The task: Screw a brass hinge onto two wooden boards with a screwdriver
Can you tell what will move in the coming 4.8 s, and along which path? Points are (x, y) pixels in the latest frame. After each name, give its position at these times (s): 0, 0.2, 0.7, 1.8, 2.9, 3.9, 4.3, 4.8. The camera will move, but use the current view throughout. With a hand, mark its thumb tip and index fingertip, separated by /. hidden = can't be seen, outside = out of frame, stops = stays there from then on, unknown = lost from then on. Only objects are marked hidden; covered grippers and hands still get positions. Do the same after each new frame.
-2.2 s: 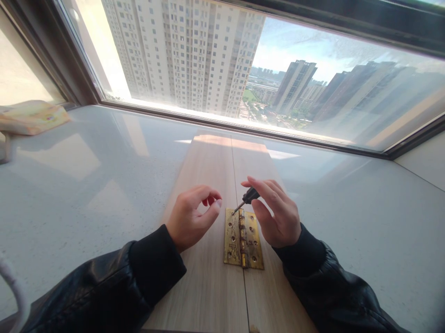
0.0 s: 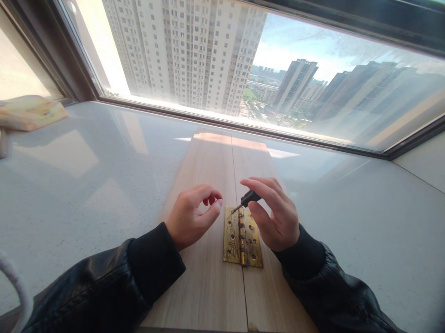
left hand: (219, 201)/(222, 204) (219, 201)/(222, 205) (219, 201)/(222, 206) (220, 202)/(223, 205) (220, 203)/(223, 206) (264, 205)/(237, 207) (248, 202)/(230, 208) (249, 200)/(229, 205)
right hand: (249, 204)/(244, 182) (246, 208)/(243, 187) (243, 208)/(246, 192) (246, 206)/(248, 189) (248, 206)/(244, 193) (260, 195)/(258, 204) (286, 170)/(273, 179) (280, 174)/(271, 183)

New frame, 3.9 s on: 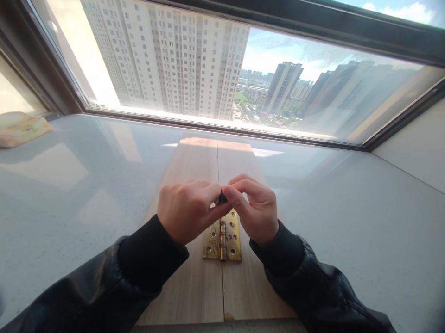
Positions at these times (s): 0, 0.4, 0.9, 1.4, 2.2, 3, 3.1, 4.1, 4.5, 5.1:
short black-handled screwdriver: (221, 198) (212, 195) (212, 196) (213, 195) (211, 200) (208, 200) (211, 204) (213, 203) (213, 196) (211, 197)
left hand: (232, 200)/(210, 204) (217, 199)/(201, 205) (220, 197)/(202, 203) (222, 197)/(199, 206) (223, 203)/(198, 209) (225, 200)/(193, 210) (229, 204)/(192, 215) (218, 206)/(204, 211) (225, 198)/(195, 209) (217, 201)/(200, 206)
right hand: (225, 191)/(225, 200) (257, 167)/(249, 176) (256, 171)/(250, 181) (254, 171)/(249, 182) (252, 173)/(248, 184) stops

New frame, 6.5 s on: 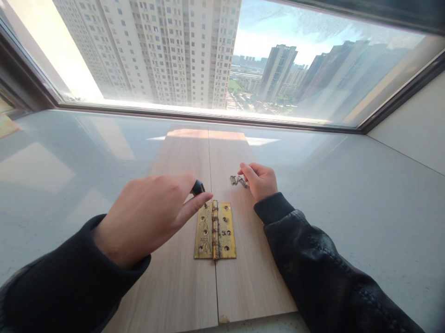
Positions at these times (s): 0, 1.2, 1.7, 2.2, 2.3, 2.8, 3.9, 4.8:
right hand: (242, 164)/(240, 176) (246, 170)/(247, 174) (235, 177)/(237, 174) (234, 181)/(232, 177) (234, 181)/(231, 178) (234, 181)/(233, 182) (233, 181)/(230, 182) (234, 177)/(230, 177)

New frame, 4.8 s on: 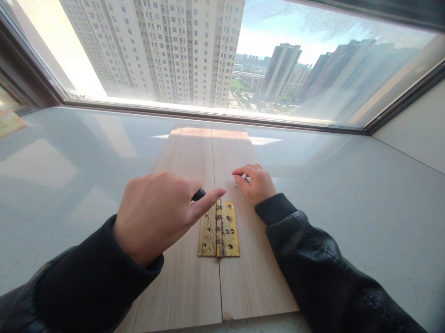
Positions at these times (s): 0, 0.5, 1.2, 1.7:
left hand: (219, 191)/(182, 208) (217, 194)/(193, 201) (211, 194)/(192, 201) (206, 189)/(187, 202)

